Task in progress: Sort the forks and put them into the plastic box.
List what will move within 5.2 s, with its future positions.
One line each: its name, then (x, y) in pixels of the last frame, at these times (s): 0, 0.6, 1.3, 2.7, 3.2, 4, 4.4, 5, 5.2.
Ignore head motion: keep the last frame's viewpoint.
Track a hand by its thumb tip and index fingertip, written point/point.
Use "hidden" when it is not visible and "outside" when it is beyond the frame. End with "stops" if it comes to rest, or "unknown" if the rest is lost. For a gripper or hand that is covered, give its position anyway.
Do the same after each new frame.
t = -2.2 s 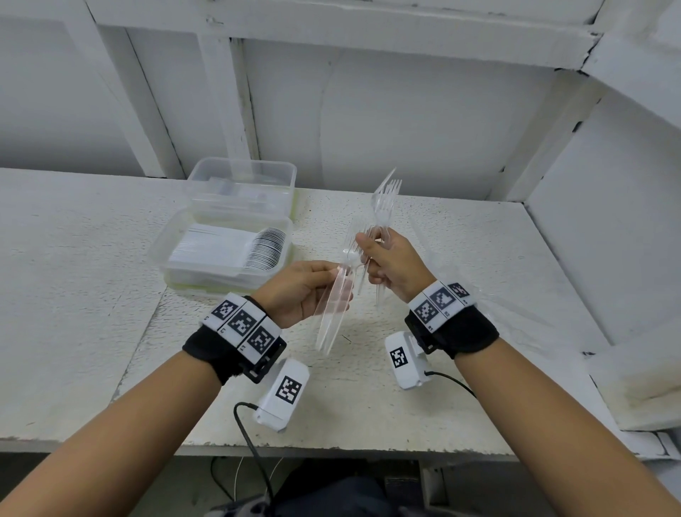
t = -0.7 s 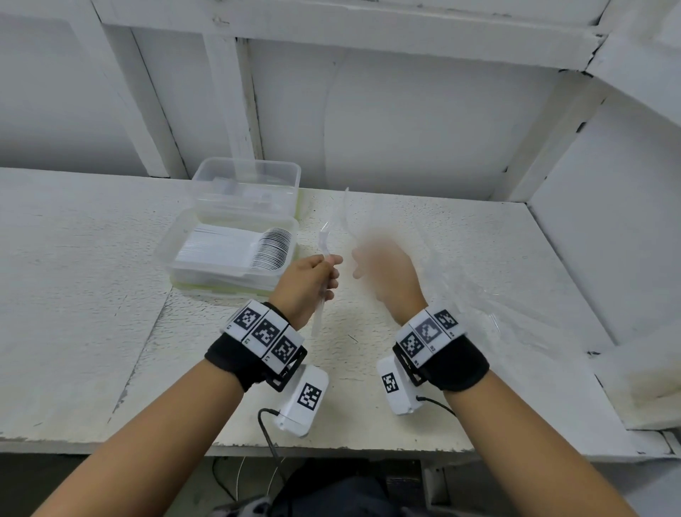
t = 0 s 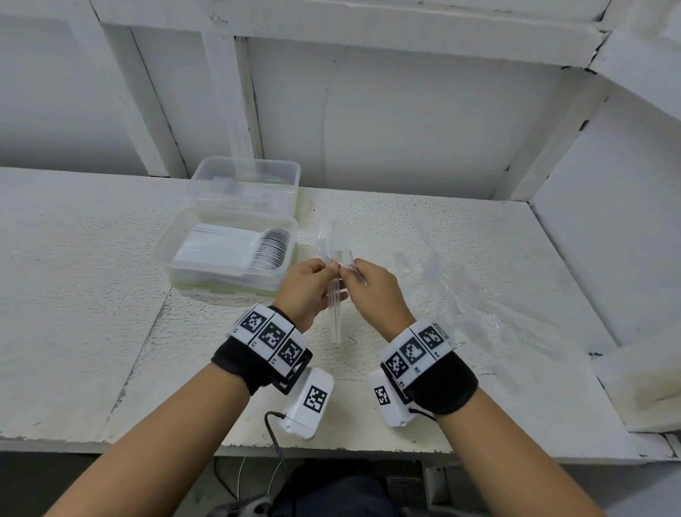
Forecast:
bunch of clear plastic forks: (334, 277) (335, 276) (340, 271) (320, 283) (312, 260) (246, 180) (227, 167) (230, 185) (228, 185)
left hand: (339, 264)/(346, 272) (340, 264)/(349, 265) (343, 255)/(348, 255) (345, 263)/(346, 275) (325, 276)/(321, 280) (251, 172)/(250, 191) (189, 164)/(187, 172) (190, 178)/(197, 178) (190, 177)/(197, 181)
right hand: (343, 265)/(349, 283) (356, 257)/(350, 255) (347, 255)/(338, 250) (329, 229)/(325, 218) (330, 219)/(330, 221) (273, 178)/(262, 175) (258, 168)/(255, 162) (253, 192)/(255, 194) (252, 191)/(252, 195)

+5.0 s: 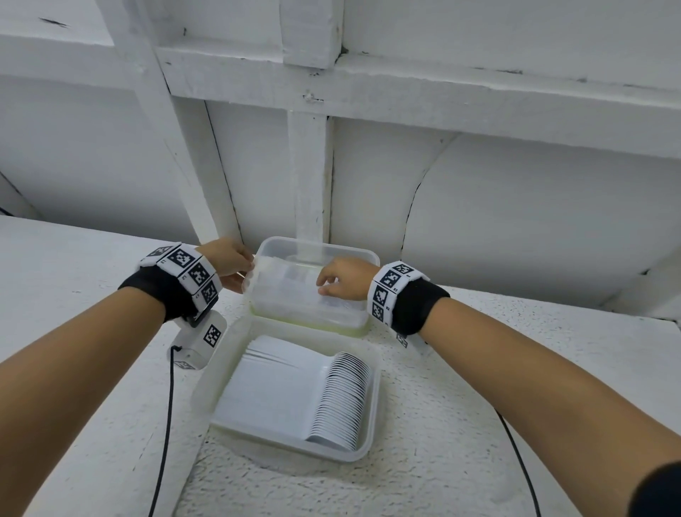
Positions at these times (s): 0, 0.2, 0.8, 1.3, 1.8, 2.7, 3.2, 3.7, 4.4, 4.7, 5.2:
bunch of clear plastic forks: hidden hidden hidden hidden hidden outside outside outside (493, 486) (505, 483) outside
bunch of clear plastic forks: hidden hidden hidden hidden hidden (550, 424) (616, 413) (567, 437) (541, 447) (642, 502) outside
left hand: (247, 267)/(255, 270) (248, 266)/(254, 270) (298, 284)/(314, 285) (546, 475)/(525, 470) (519, 470)/(513, 484) (421, 488)/(415, 492) (467, 446)/(465, 457) (461, 467)/(453, 475) (445, 420)/(445, 434) (457, 401)/(461, 410) (426, 490)/(433, 506)
right hand: (320, 290)/(320, 287) (318, 289)/(316, 288) (474, 364)/(455, 351) outside outside (563, 420)/(543, 405) (609, 397)/(608, 407) (568, 451)/(570, 457) (540, 451)/(533, 456) (630, 466)/(623, 479) outside/(579, 511)

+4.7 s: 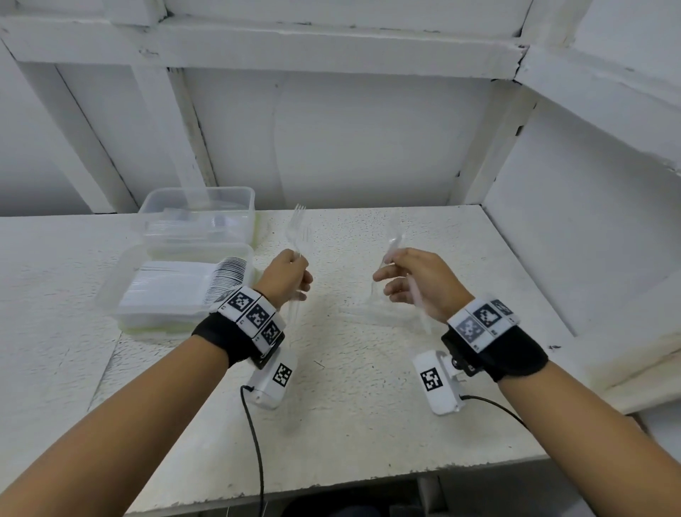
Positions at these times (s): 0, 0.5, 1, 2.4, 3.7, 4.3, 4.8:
bunch of clear plastic forks: (295, 261) (287, 305) (299, 368) (265, 284) (277, 302) (281, 309) (287, 311)
bunch of clear plastic forks: (396, 272) (397, 314) (403, 266) (344, 232) (341, 263) (334, 259) (335, 261)
left hand: (303, 259)/(306, 265) (286, 316)/(289, 322) (279, 370)/(299, 358) (286, 272)/(289, 272) (287, 269)/(310, 286) (287, 283)/(308, 288) (296, 278)/(321, 302)
right hand: (390, 255)/(383, 261) (383, 310)/(376, 297) (407, 252)/(408, 267) (344, 230)/(341, 235) (316, 251)/(314, 257) (313, 257)/(308, 256) (307, 257)/(304, 253)

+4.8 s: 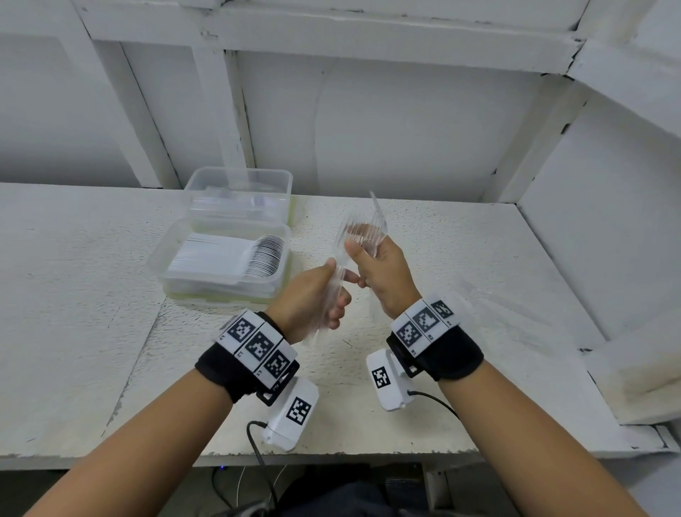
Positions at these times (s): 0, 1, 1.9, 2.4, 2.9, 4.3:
bunch of clear plastic forks: (334, 279) (332, 277) (333, 276) (337, 277) (332, 284) (234, 162)
left hand: (335, 256)/(358, 281) (341, 262)/(347, 267) (345, 266)/(353, 269) (346, 267)/(356, 273) (339, 261)/(355, 278) (187, 138)/(186, 153)
right hand: (347, 237)/(344, 233) (358, 254)/(355, 240) (375, 223)/(378, 225) (356, 243)/(357, 247) (353, 245)/(345, 257) (279, 160)/(270, 154)

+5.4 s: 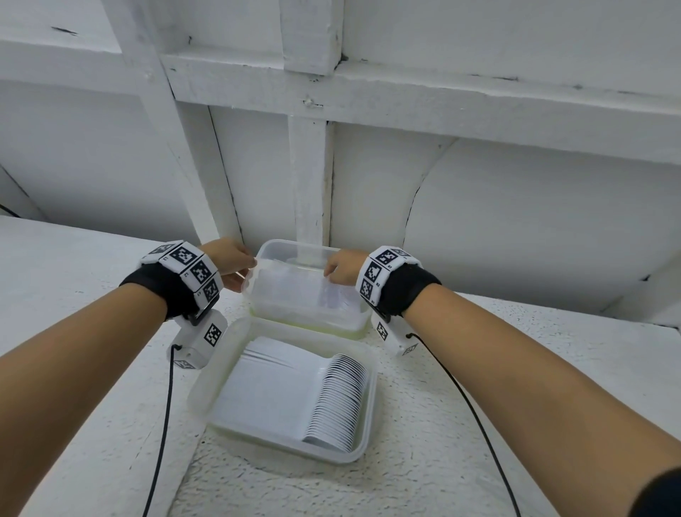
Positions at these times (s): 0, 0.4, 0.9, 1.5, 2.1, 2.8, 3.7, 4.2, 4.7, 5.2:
bunch of clear plastic forks: hidden hidden hidden hidden outside outside (550, 495) outside (496, 496) outside
bunch of clear plastic forks: hidden hidden hidden hidden outside outside outside outside outside (602, 509)
left hand: (252, 263)/(254, 269) (252, 262)/(254, 270) (299, 245)/(302, 244) (569, 505)/(566, 483) (536, 513)/outside outside/(546, 505) (514, 488)/(518, 484) outside (484, 478)/outside (514, 493)/outside
right hand: (334, 274)/(331, 273) (334, 275)/(332, 280) (398, 292)/(386, 288) outside outside outside outside outside outside (579, 515)/(548, 509)

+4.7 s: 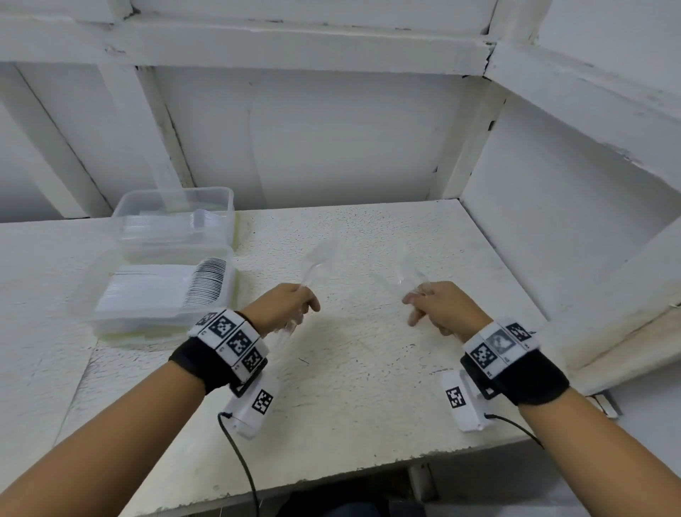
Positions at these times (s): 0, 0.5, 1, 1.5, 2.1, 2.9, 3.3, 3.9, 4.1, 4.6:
bunch of clear plastic forks: (303, 290) (292, 288) (293, 312) (299, 318) (313, 303) (282, 302) (290, 299) (294, 289) (293, 286) (295, 292)
bunch of clear plastic forks: (410, 282) (350, 267) (353, 275) (357, 278) (346, 281) (327, 284) (318, 297) (311, 279) (313, 274) hidden
left hand: (308, 293)/(316, 312) (301, 274)/(310, 294) (308, 306)/(319, 307) (321, 308)/(325, 313) (321, 303)/(320, 308) (291, 284)/(304, 299) (295, 285)/(318, 291) (299, 277)/(316, 284) (300, 276)/(312, 282) (305, 278)/(319, 284)
right hand: (409, 298)/(405, 305) (343, 278)/(329, 283) (336, 264)/(326, 278) (332, 268)/(332, 287) (335, 261)/(325, 284) (316, 291)/(307, 301) (311, 294)/(305, 277) (307, 286)/(299, 275) (316, 281)/(311, 280) (317, 272)/(306, 265)

